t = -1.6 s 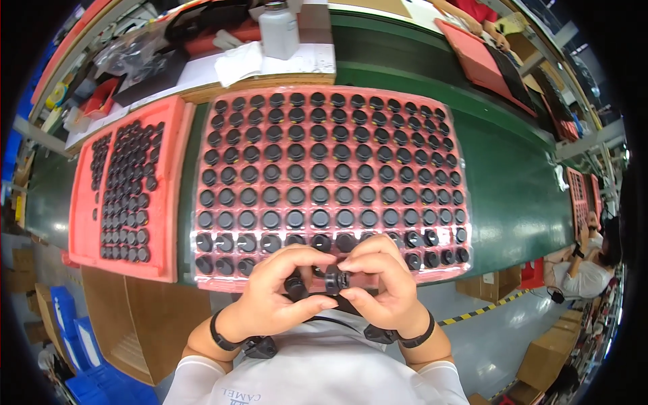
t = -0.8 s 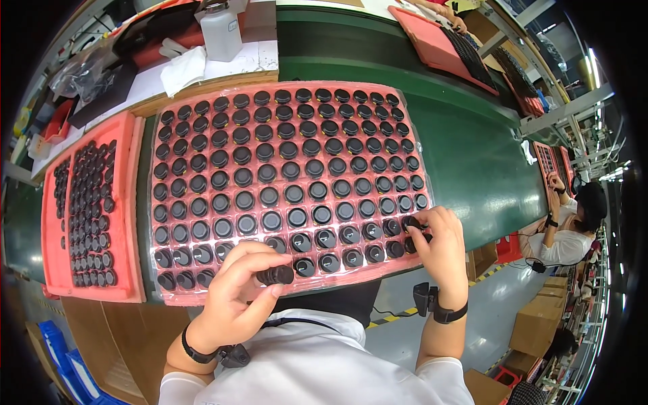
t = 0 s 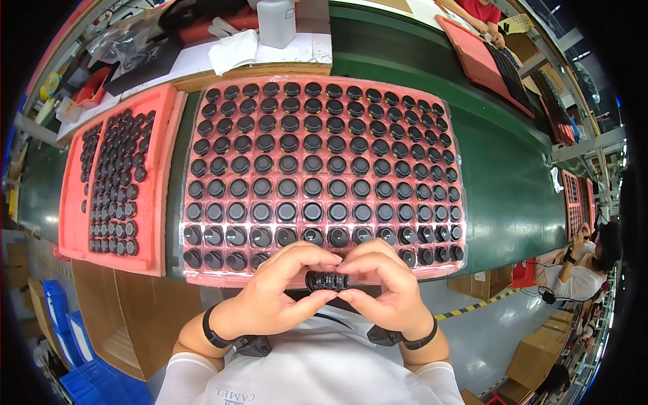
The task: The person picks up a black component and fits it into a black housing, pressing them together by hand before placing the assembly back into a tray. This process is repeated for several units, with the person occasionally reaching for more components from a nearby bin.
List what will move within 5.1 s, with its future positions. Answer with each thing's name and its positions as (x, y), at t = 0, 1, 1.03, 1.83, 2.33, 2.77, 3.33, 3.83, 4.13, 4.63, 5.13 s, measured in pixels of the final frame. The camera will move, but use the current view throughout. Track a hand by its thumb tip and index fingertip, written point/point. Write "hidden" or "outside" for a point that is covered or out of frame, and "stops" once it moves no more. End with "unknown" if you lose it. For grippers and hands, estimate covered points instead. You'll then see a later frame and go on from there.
stack of black caps: (324, 281) (308, 284) (307, 283) (303, 284) (297, 281) (300, 286) (300, 289) (298, 286) (294, 284) (299, 277) (299, 268)
round black housing: (456, 234) (457, 232) (447, 240) (335, 281) (331, 284) (334, 287) (334, 292) (333, 288) (331, 285) (338, 279) (461, 230)
black cap with white logo: hidden (458, 230) (449, 237) (347, 279) (374, 269) (346, 286) (356, 290) (360, 286) (343, 284) (348, 280) (461, 228)
left hand: (328, 298)/(333, 262) (317, 293)/(333, 274) (319, 295)/(333, 275) (335, 305)/(338, 260) (328, 301)/(334, 263) (334, 304)/(338, 265) (334, 307)/(337, 269) (333, 309)/(333, 272) (330, 305)/(330, 266) (328, 288)/(337, 265) (320, 281)/(327, 257)
right hand: (343, 291)/(343, 268) (455, 244)/(461, 231) (448, 248)/(454, 235) (344, 291)/(352, 267) (388, 267)/(366, 242) (338, 292)/(341, 266) (350, 290)/(356, 262) (347, 299)/(355, 264) (336, 308)/(349, 263) (348, 292)/(357, 265) (464, 239)/(470, 230)

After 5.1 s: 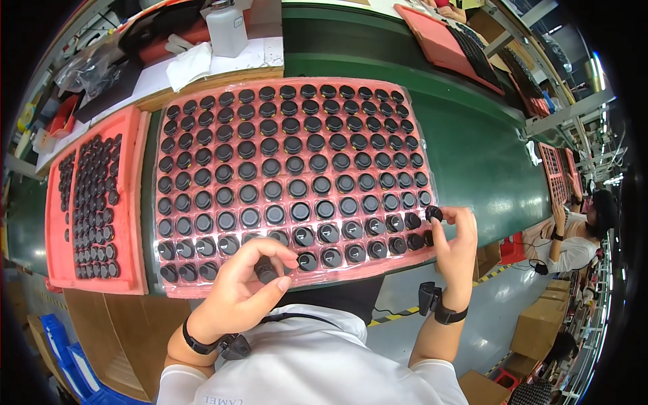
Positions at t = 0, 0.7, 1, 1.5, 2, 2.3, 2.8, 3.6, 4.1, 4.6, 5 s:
stack of black caps: (265, 270) (267, 270) (269, 264) (288, 262) (296, 269) (299, 271) (216, 301) (149, 291) (163, 286) (216, 287) (232, 282)
round black housing: (165, 228) (165, 228) (165, 228) (165, 228) (165, 228) (165, 228) (165, 228) (165, 228) (175, 276) (244, 280) (265, 275)
black cap with white logo: hidden hidden hidden hidden hidden hidden (256, 291) (169, 224) (185, 271) (256, 273) (283, 270)
left hand: (287, 282)/(291, 257) (288, 280)/(292, 259) (280, 278)/(289, 254) (284, 274)/(297, 243) (301, 284)/(303, 242) (297, 288)/(299, 242) (222, 316)/(228, 286) (161, 290)/(157, 284) (192, 291)/(168, 258) (259, 294)/(239, 259) (272, 295)/(260, 258)
right hand: (438, 223)/(444, 214) (433, 222)/(440, 216) (437, 221)/(442, 216) (421, 235)/(424, 230) (323, 276)/(318, 253) (313, 284)/(308, 254) (266, 306)/(249, 280) (173, 226)/(165, 210) (201, 282)/(178, 257) (251, 283)/(252, 261) (282, 266)/(278, 251)

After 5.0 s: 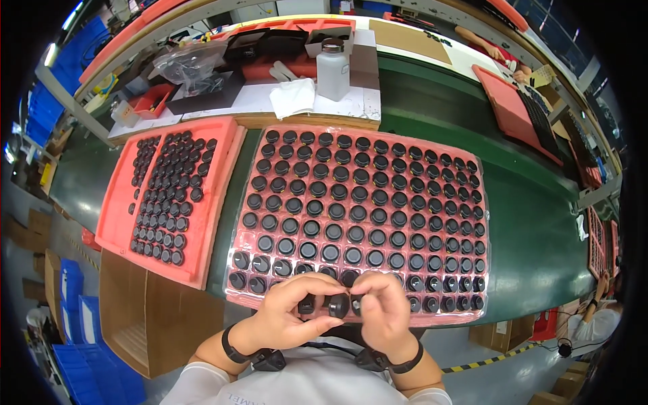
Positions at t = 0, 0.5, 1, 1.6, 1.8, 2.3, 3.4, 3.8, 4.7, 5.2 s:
stack of black caps: (306, 304) (299, 300) (298, 306) (296, 311) (294, 311) (296, 310) (297, 310) (293, 305) (262, 294) hidden
round black housing: (338, 305) (329, 299) (330, 305) (329, 309) (326, 312) (327, 313) (329, 312) (326, 307) (292, 290) (242, 237)
black cap with white logo: (356, 304) (368, 295) (341, 301) (339, 306) (355, 310) hidden (338, 311) (336, 306) (300, 292) (242, 235)
left hand: (337, 323)/(338, 290) (331, 318)/(330, 284) (332, 320)/(331, 287) (330, 326)/(329, 293) (328, 328)/(328, 295) (328, 329)/(327, 295) (330, 328)/(331, 295) (327, 325)/(323, 290) (289, 297)/(294, 269) (239, 240)/(232, 230)
right hand: (357, 300)/(356, 287) (380, 289)/(366, 277) (340, 307)/(341, 283) (341, 308)/(341, 288) (342, 314)/(339, 292) (339, 313)/(341, 291) (338, 314)/(340, 291) (330, 324)/(341, 289) (377, 323)/(410, 288) (365, 313)/(374, 301)

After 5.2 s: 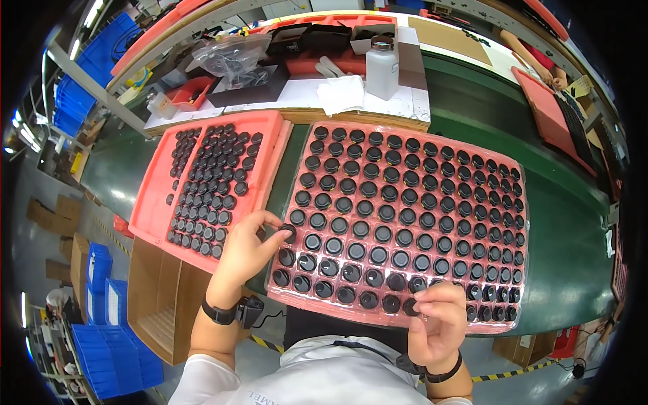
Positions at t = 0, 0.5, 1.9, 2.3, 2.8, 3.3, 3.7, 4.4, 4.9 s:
stack of black caps: hidden hidden (281, 263) (275, 258) (268, 253) (261, 248) (269, 287) (291, 292) (328, 298)
round black housing: (312, 242) (312, 242) (312, 242) (312, 242) (312, 242) (312, 242) (312, 242) (326, 286) (365, 298)
black cap with white logo: hidden hidden (367, 307) (371, 320) (374, 316) (356, 297) (329, 248) (321, 287) (406, 290)
left hand: (285, 236)/(277, 226) (284, 233)/(279, 223) (290, 278)/(292, 254) (281, 235)/(280, 223) (287, 239)/(284, 227) (279, 246)/(275, 240) (280, 287)/(279, 281) (310, 300)/(313, 275) (357, 317)/(366, 284)
right hand: (410, 318)/(421, 307) (409, 316)/(419, 307) (364, 321)/(367, 299) (368, 331)/(373, 307) (373, 326)/(379, 305) (366, 305)/(362, 285) (333, 258)/(332, 239) (334, 298)/(318, 277) (417, 286)/(395, 272)

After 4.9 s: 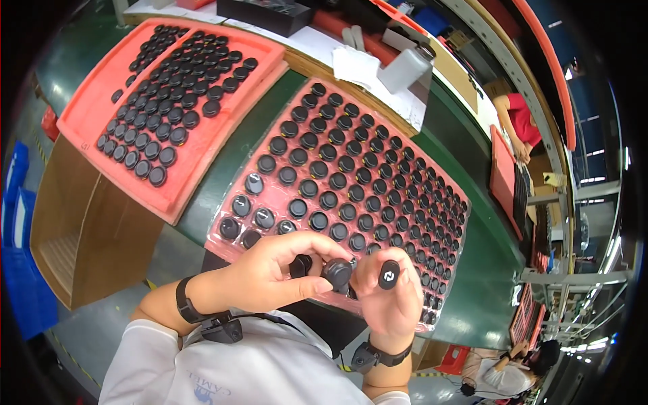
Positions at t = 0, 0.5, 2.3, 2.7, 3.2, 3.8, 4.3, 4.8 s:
stack of black caps: (300, 266) (319, 269) hidden (322, 288) hidden hidden hidden hidden
round black housing: (337, 273) (350, 277) (361, 298) (358, 299) (348, 293) (318, 272) (321, 266) (317, 276)
black cap with white logo: (389, 274) (392, 284) (373, 300) (385, 300) (358, 295) (329, 282) (328, 272) (326, 281)
left hand: (332, 293)/(346, 260) (345, 294)/(353, 259) (352, 316)/(364, 284) (349, 318)/(364, 284) (342, 312)/(352, 273) (307, 287)/(302, 243) (316, 283)/(308, 242) (304, 285)/(302, 249)
right hand: (402, 273)/(379, 254) (402, 289)/(393, 264) (391, 298)/(389, 282) (401, 299)/(391, 281) (347, 312)/(369, 279) (335, 301)/(364, 284) (327, 293)/(350, 284) (335, 300)/(358, 283)

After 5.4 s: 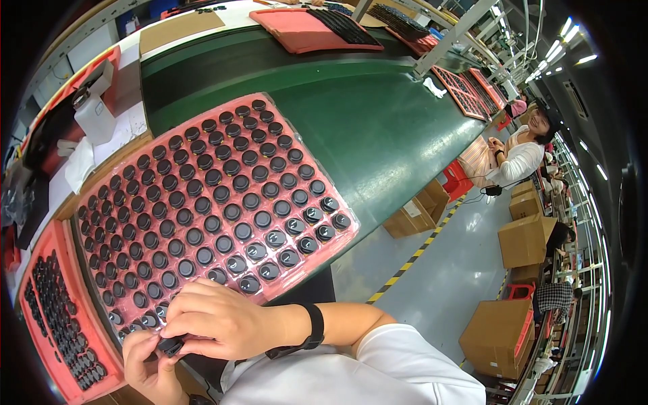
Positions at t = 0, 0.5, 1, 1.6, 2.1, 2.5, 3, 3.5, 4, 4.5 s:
stack of black caps: hidden hidden hidden hidden hidden hidden (152, 333) (179, 335) (189, 329) (176, 333)
round black housing: (167, 345) (172, 343) (140, 336) (125, 306) (134, 304) (128, 309) stops
black cap with white logo: (174, 344) (178, 343) (145, 334) (125, 304) (134, 303) (127, 309) stops
left hand: (175, 358)/(151, 337) (174, 359)/(152, 335) (143, 351)/(125, 332) (120, 312)/(116, 301) (127, 306)/(126, 299) (124, 320)/(114, 303) (164, 339)/(137, 319) (188, 348)/(164, 326) (197, 346)/(172, 321) (181, 350)/(161, 334)
right hand: (190, 352)/(171, 333) (196, 353)/(178, 334) (217, 341)/(199, 323) (241, 322)/(232, 317) (239, 324)/(228, 318) (235, 324)/(223, 317) (215, 326)/(205, 322) (203, 339)/(178, 316) (202, 340)/(180, 311) (192, 343)/(172, 318)

